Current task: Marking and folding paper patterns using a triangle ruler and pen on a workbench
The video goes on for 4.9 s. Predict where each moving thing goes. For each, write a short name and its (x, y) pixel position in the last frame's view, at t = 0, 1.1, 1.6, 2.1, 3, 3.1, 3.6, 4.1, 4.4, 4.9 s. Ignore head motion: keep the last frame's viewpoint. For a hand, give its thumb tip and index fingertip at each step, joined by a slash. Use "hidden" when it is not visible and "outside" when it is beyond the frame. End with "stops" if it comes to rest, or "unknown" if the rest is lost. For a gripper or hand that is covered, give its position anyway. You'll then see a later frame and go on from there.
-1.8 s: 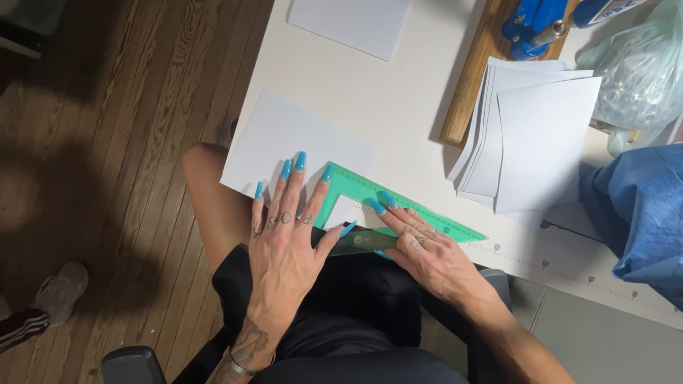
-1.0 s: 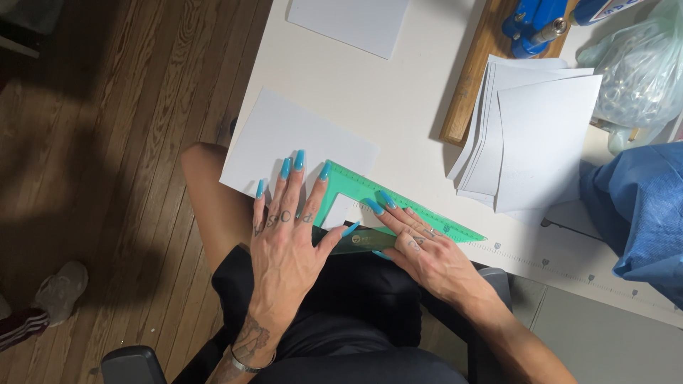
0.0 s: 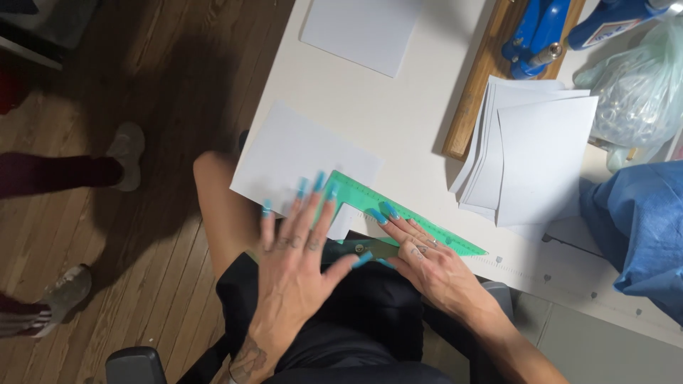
green triangle ruler: (369, 224) (368, 226) (366, 226) (366, 226) (370, 226) (370, 226) (368, 226) (367, 229) (367, 230) (354, 236)
left hand: (362, 260)/(330, 200) (343, 239)/(355, 208) (342, 244)/(359, 210) (345, 240)/(357, 210) (343, 241)/(361, 211) (344, 242)/(360, 211) (347, 243)/(360, 212) (343, 241)/(357, 211) (342, 247)/(357, 213) (338, 248)/(354, 217)
right hand: (389, 263)/(387, 237) (390, 262)/(405, 261) (394, 261)/(394, 246) (393, 260)/(404, 257) (392, 260)/(407, 256) (393, 259)/(403, 254) (392, 261)/(406, 257) (395, 261)/(402, 257) (411, 248)/(416, 258) (345, 163)/(356, 173)

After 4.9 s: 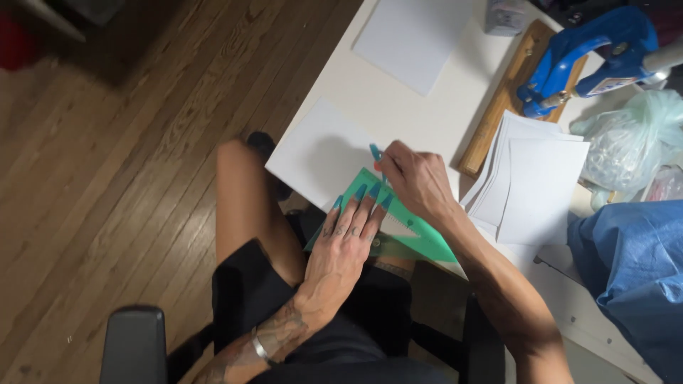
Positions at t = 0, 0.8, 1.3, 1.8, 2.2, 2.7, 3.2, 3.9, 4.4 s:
white paper sheet: (333, 169) (333, 169) (333, 169) (333, 169) (333, 169) (333, 169) (337, 158) (342, 151) (345, 147)
small red marker: (378, 167) hidden hidden hidden hidden (417, 164) (400, 166) (406, 151) (408, 151)
left hand: (364, 233)/(385, 205) (361, 232)/(376, 205) (363, 232)/(377, 205) (362, 234)/(379, 206) (363, 235)/(381, 208) (364, 236)/(384, 209) (364, 239)/(382, 210) (374, 243)/(391, 214) (368, 244)/(389, 211)
right hand: (383, 155)/(390, 167) (371, 156)/(380, 167) (368, 157)/(380, 168) (373, 155)/(381, 167) (367, 157)/(382, 168) (422, 138)/(413, 155) (402, 156)/(398, 158) (413, 140)/(397, 141) (417, 141)/(397, 140)

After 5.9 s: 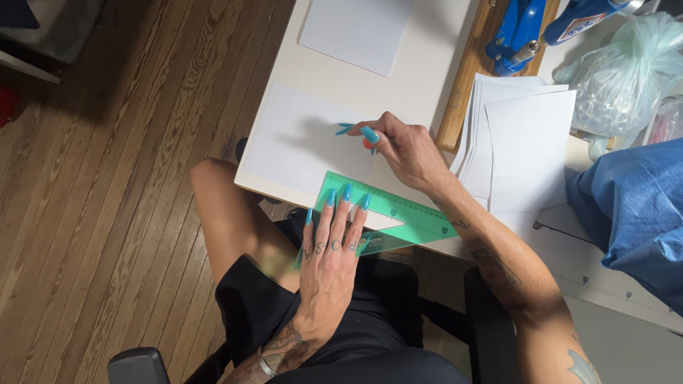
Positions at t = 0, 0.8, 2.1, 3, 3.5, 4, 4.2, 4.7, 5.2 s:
green triangle ruler: (365, 223) (366, 222) (364, 225) (342, 231) (343, 231) (344, 232) (344, 231) (348, 231) (355, 233)
small red marker: (367, 144) (368, 145) (380, 126) hidden hidden hidden hidden hidden hidden
right hand: (372, 132)/(358, 134) (373, 134)/(358, 135) (391, 116)/(385, 127) (324, 162)/(340, 166) (325, 159)/(339, 168) (325, 162)/(342, 168) (323, 160)/(337, 169) (327, 161)/(342, 167) (393, 129)/(386, 142)

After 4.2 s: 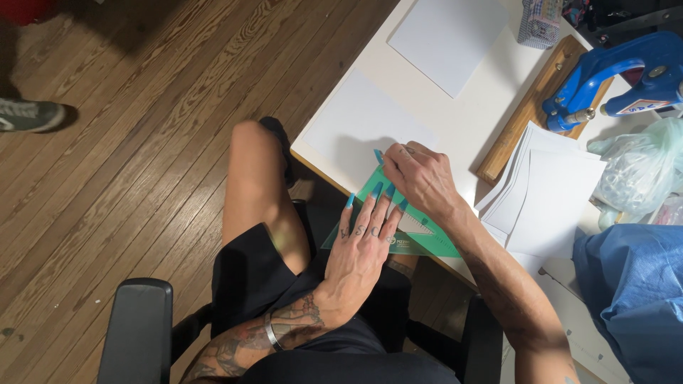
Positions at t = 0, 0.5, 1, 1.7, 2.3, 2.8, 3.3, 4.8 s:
green triangle ruler: (393, 222) (400, 225) (416, 232) (660, 292) outside (560, 326) (544, 270) (542, 163)
white paper sheet: (361, 144) (361, 144) (361, 144) (369, 139) (547, 248) (560, 204) stops
white paper sheet: (448, 35) (448, 35) (448, 35) (448, 35) (448, 35) (454, 34) (432, 1) (395, 130)
small red marker: hidden hidden hidden (634, 332) outside (570, 373) (550, 339) (655, 155)
left hand: (384, 238)/(399, 206) (382, 240)/(401, 207) (382, 240)/(403, 208) (351, 131)/(294, 76) (576, 202)/(573, 188) (471, 67)/(477, 2) outside (372, 134)/(368, 129)
right hand: (388, 153)/(397, 165) (390, 154)/(401, 164) (466, 143)/(453, 153) (629, 328)/(598, 327) outside (553, 357)/(520, 356) (519, 312)/(495, 320) (585, 162)/(588, 172)

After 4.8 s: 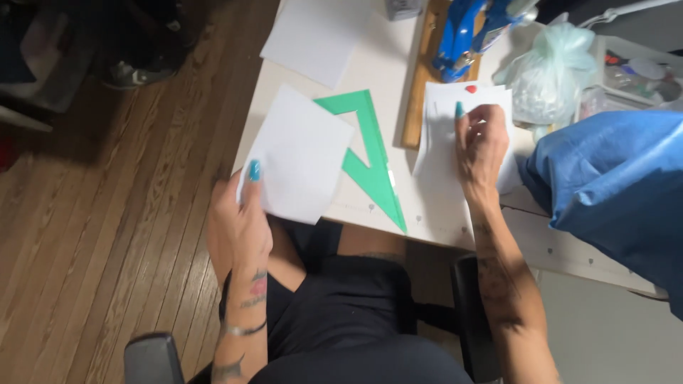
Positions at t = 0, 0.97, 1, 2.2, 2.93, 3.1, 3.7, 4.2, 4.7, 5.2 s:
white paper sheet: (296, 154) (353, 215) (353, 216) (366, 245) (368, 251) (369, 251) (383, 267) (385, 278) (373, 277) (366, 254)
left hand: (254, 172)/(256, 168) (390, 238)/(343, 161) (385, 232)/(340, 161) (362, 216)/(359, 211) (363, 213)/(362, 213) (364, 211)/(362, 212) (384, 231)/(383, 227) (368, 235)/(372, 227) (350, 235)/(351, 259) (288, 224)/(344, 233)
right hand: (462, 111)/(470, 117) (372, 241)/(371, 236) (370, 242)/(370, 236) (373, 229)/(375, 237) (377, 230)/(374, 239) (378, 230)/(376, 242) (398, 216)/(389, 215) (404, 224)/(390, 220) (386, 228)/(376, 226) (382, 239)/(377, 245)

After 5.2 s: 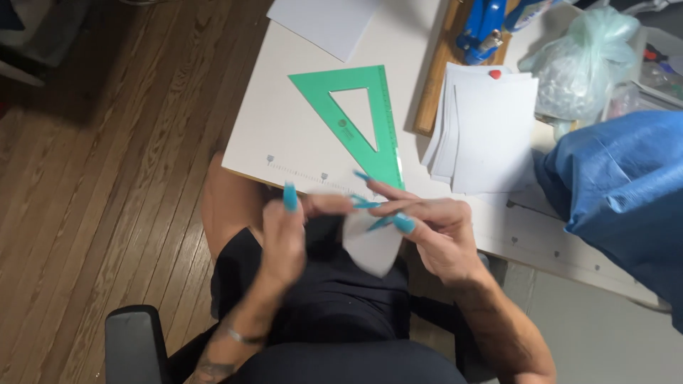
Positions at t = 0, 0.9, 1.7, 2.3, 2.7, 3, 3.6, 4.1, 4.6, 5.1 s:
white paper sheet: (370, 235) (367, 311) (334, 255) (308, 227) (312, 227) (311, 238) (311, 258) (324, 248) (330, 190) (310, 169)
small red marker: (494, 74) (494, 74) (494, 74) (453, 124) (418, 167) (386, 207) (374, 196) (384, 168) hidden hidden
left hand: (290, 194)/(349, 210) (349, 316)/(436, 301) (365, 262)/(368, 245) (328, 182)/(328, 177) (333, 189)/(333, 185) (349, 195)/(341, 193) (359, 213)/(355, 206) (345, 196)/(346, 198) (272, 160)/(276, 126) (290, 133)/(289, 106)
right hand: (392, 221)/(385, 227) (399, 314)/(377, 327) (456, 134)/(428, 129) (500, 73)/(511, 81) (471, 112)/(474, 127) (396, 206)/(388, 200) (385, 202)/(381, 193) (399, 157)/(381, 171) (378, 147)/(371, 155) (408, 205)/(400, 182)

